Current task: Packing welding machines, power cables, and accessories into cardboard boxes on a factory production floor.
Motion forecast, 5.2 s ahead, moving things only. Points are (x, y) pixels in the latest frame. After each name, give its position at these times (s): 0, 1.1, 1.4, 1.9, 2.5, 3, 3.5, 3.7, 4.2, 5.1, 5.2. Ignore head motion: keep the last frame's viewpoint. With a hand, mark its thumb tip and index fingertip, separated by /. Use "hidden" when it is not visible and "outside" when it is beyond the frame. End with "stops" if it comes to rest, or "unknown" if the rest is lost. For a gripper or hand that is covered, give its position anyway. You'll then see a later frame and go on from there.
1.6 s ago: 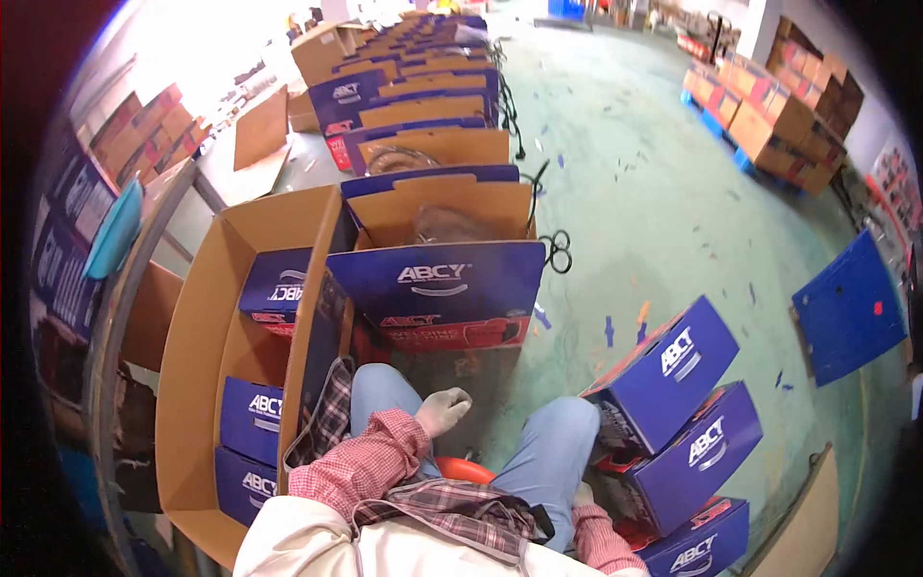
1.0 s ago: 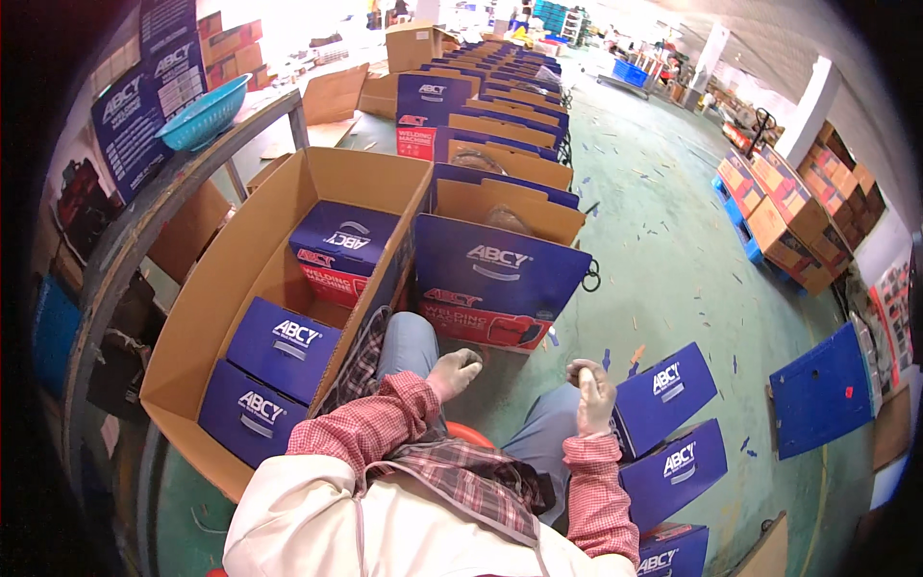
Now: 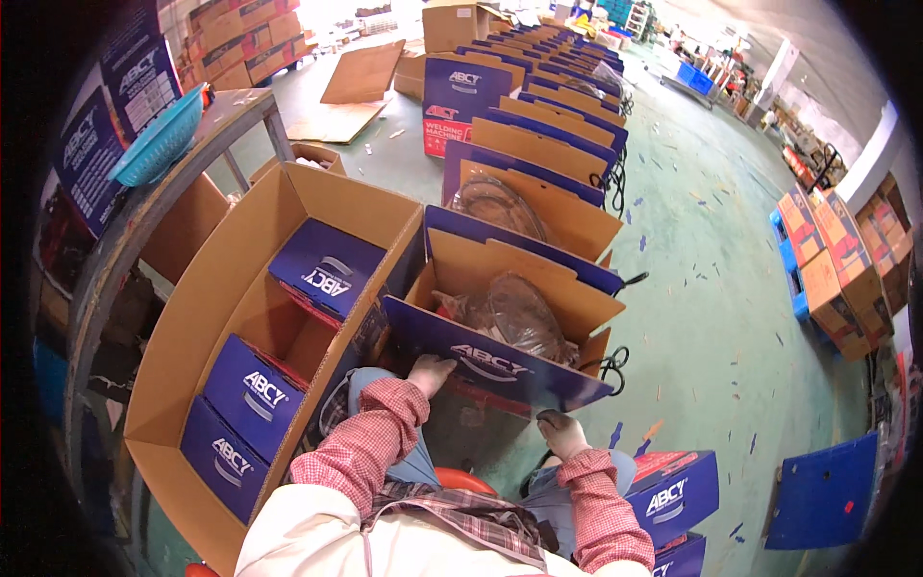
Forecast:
blue ABCY cardboard box: (505, 329) (507, 332) (506, 363) (546, 401) (561, 402) (530, 409) stops
clear plastic bag of coiled cables: (516, 314) (516, 314) (516, 314) (516, 314) (516, 314) (544, 390) (522, 383) (522, 341) (448, 304) (394, 369) (384, 373)
left hand: (455, 360)/(447, 359) (386, 308)/(398, 314) (391, 342)/(405, 336) (412, 361)/(416, 353) (494, 407)/(473, 398) (496, 412)/(477, 407) (496, 444)/(503, 423) (484, 427)/(494, 403) (430, 395)/(441, 367) (337, 396)/(366, 393) (325, 395)/(356, 391)
right hand: (539, 423)/(538, 417) (602, 393)/(593, 396) (613, 413)/(603, 418) (689, 448)/(663, 440) (646, 461)/(636, 461) (564, 392)/(571, 375) (540, 408)/(548, 400) (558, 382)/(570, 368) (554, 258)/(536, 263) (480, 419)/(486, 416) (473, 418)/(479, 413)

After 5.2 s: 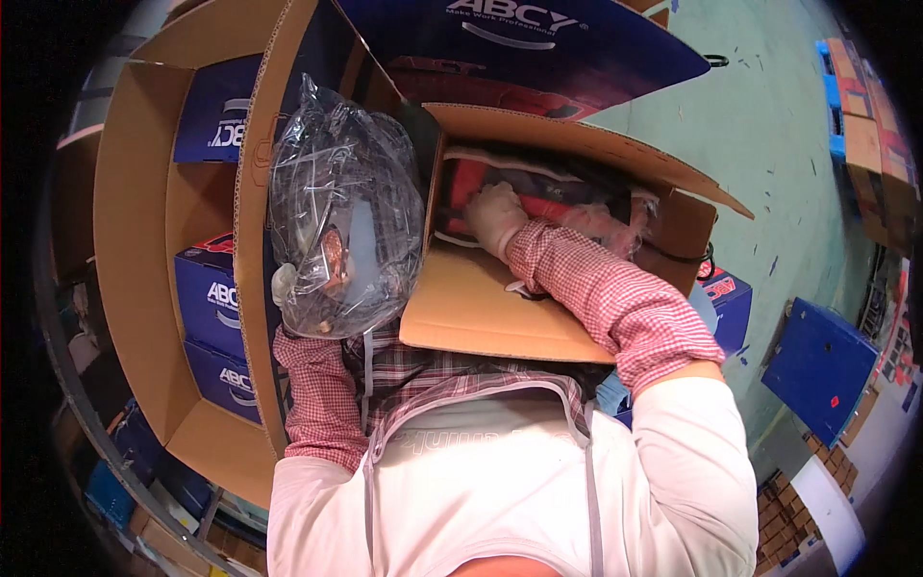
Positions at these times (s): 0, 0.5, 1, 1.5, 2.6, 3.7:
right hand: (480, 224)/(486, 215) (502, 207)/(499, 199) (466, 145)/(462, 134) (464, 226)/(458, 176) (473, 206)/(456, 174) (454, 229)/(462, 216)

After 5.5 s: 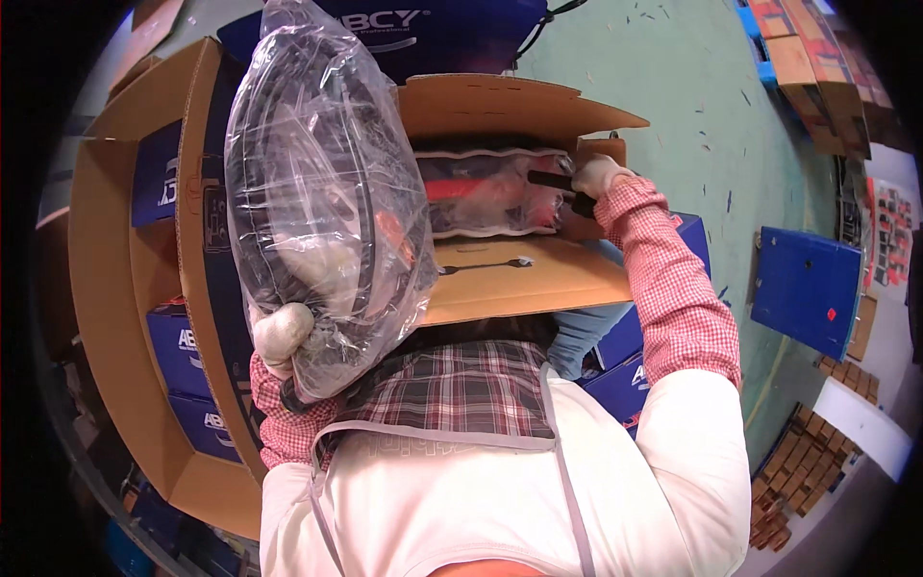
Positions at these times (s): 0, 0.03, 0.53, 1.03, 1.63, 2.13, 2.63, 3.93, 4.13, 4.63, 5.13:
clear plastic bag of coiled cables: (329, 209) (324, 213) (330, 205) (330, 184) (468, 123) (479, 75) (481, 241) (448, 213) stops
left hand: (284, 320)/(283, 237) (283, 326)/(279, 242) (307, 320)/(305, 240) (232, 340)/(271, 329) (313, 168)/(347, 135) (442, 201)/(441, 179) (462, 206)/(482, 81) (429, 183)/(418, 164) (433, 223)/(423, 196) (432, 221)/(425, 206) (475, 193)/(473, 158)
right hand: (569, 183)/(570, 178) (565, 184)/(568, 179) (546, 175)/(547, 171) (460, 145)/(405, 164) (574, 126)/(548, 77) (587, 107)/(555, 19) (475, 197)/(462, 149) (498, 181)/(498, 150) (488, 213)/(479, 199) (475, 204)/(474, 202) (483, 254)/(488, 245)

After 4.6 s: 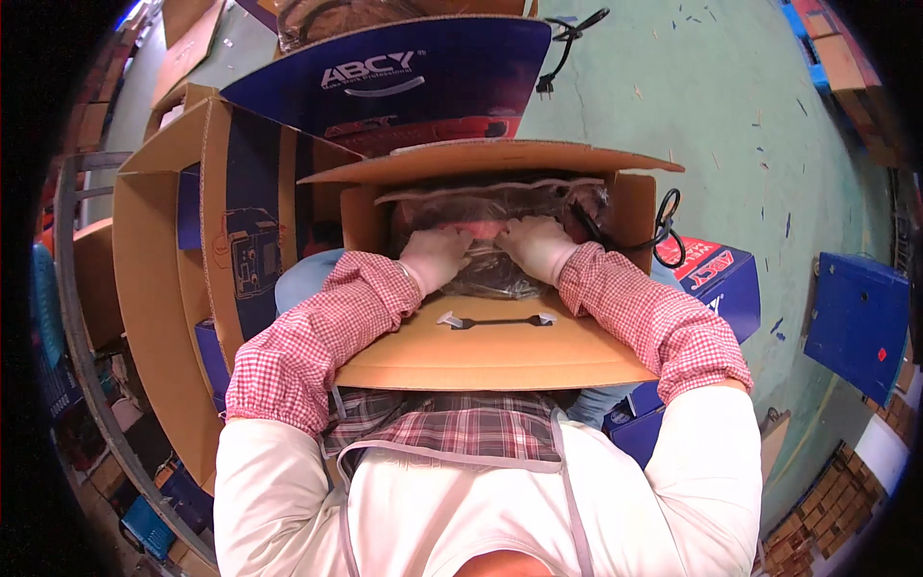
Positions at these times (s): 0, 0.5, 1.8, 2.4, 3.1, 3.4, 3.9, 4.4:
clear plastic bag of coiled cables: (483, 248) (488, 251) (491, 239) (482, 238) (460, 259) stops
black power cord with plug: (665, 231) (665, 231) (665, 231) (703, 184) (486, 245) (483, 237) (447, 206) (473, 214)
left hand: (465, 262)/(459, 245) (510, 233)/(508, 195) (513, 276)/(521, 236) (521, 289)/(534, 249) (302, 196)/(377, 181) (373, 221)/(378, 198) (414, 221)/(413, 196) (438, 219)/(415, 200)
right hand: (508, 246)/(509, 241) (516, 298)/(523, 287) (711, 214)/(698, 220) (715, 178)/(706, 171) (533, 280)/(517, 252) (496, 244)/(491, 219) (479, 196)/(479, 193) (512, 214)/(505, 184)

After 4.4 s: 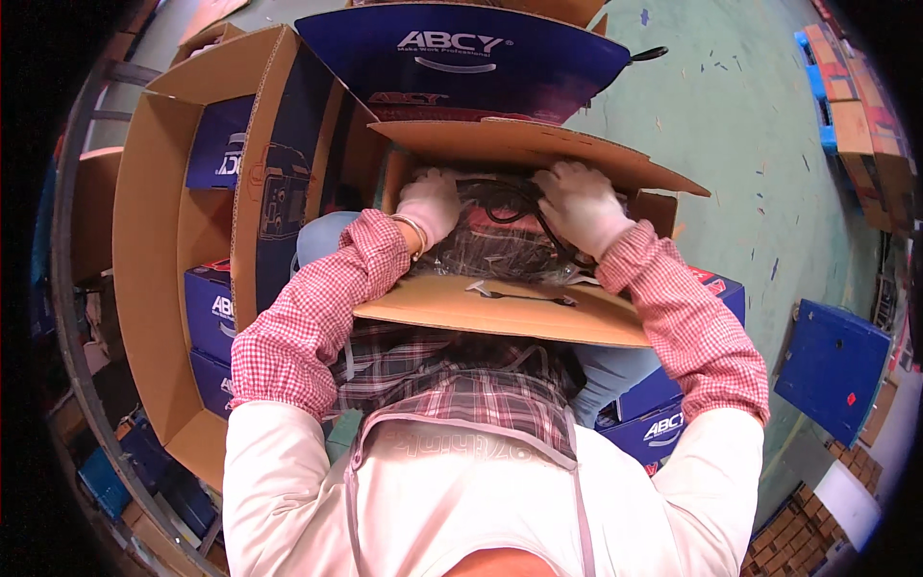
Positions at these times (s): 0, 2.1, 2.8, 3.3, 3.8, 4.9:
blue ABCY cardboard box: (519, 238) (519, 238) (522, 250) (521, 238) (527, 243) (536, 213)
black power cord with plug: (508, 199) (561, 180) stops
left hand: (467, 200)/(446, 178) (525, 238)/(549, 196) (509, 212)/(517, 186) (448, 232)/(443, 230) (405, 268)/(436, 257) (419, 205)/(394, 205)
right hand: (545, 205)/(543, 177) (670, 226)/(669, 233) (568, 238)/(563, 236) (571, 229)/(567, 233) (627, 284)/(605, 269) (663, 202)/(646, 196)

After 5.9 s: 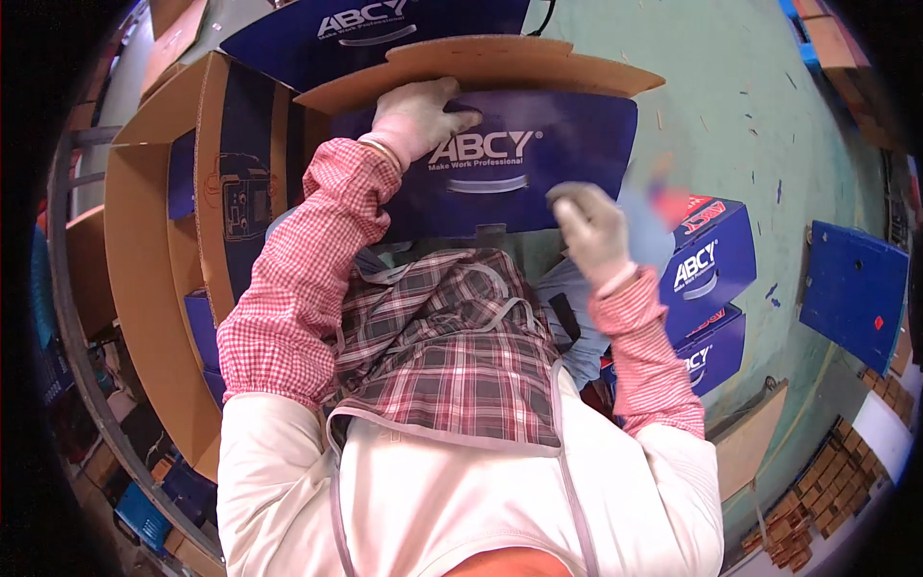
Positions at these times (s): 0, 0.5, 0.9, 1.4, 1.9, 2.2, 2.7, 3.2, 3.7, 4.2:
blue ABCY cardboard box: (483, 151) (483, 176) (460, 179) (460, 172) (486, 173) (489, 189) (488, 198) (488, 198) (489, 204) (490, 206)
clear plastic bag of coiled cables: (482, 185) (482, 185) (459, 194) (489, 184) stops
left hand: (473, 117)/(449, 96) (475, 276)/(463, 264) (488, 300)/(473, 289) (457, 282)/(460, 258) (424, 180)/(429, 160) (430, 179)/(436, 138) (444, 167)/(438, 159) (441, 151)/(441, 138) (448, 161)/(455, 135) (485, 165)/(489, 130)
right hand: (575, 201)/(567, 193) (523, 199)/(519, 190) (503, 243)/(500, 243) (485, 223)/(488, 220) (590, 174)/(576, 176) (554, 185)/(531, 164) (551, 156)/(546, 141) (536, 142)/(536, 141) (545, 152)/(537, 123) (555, 147)/(546, 126)

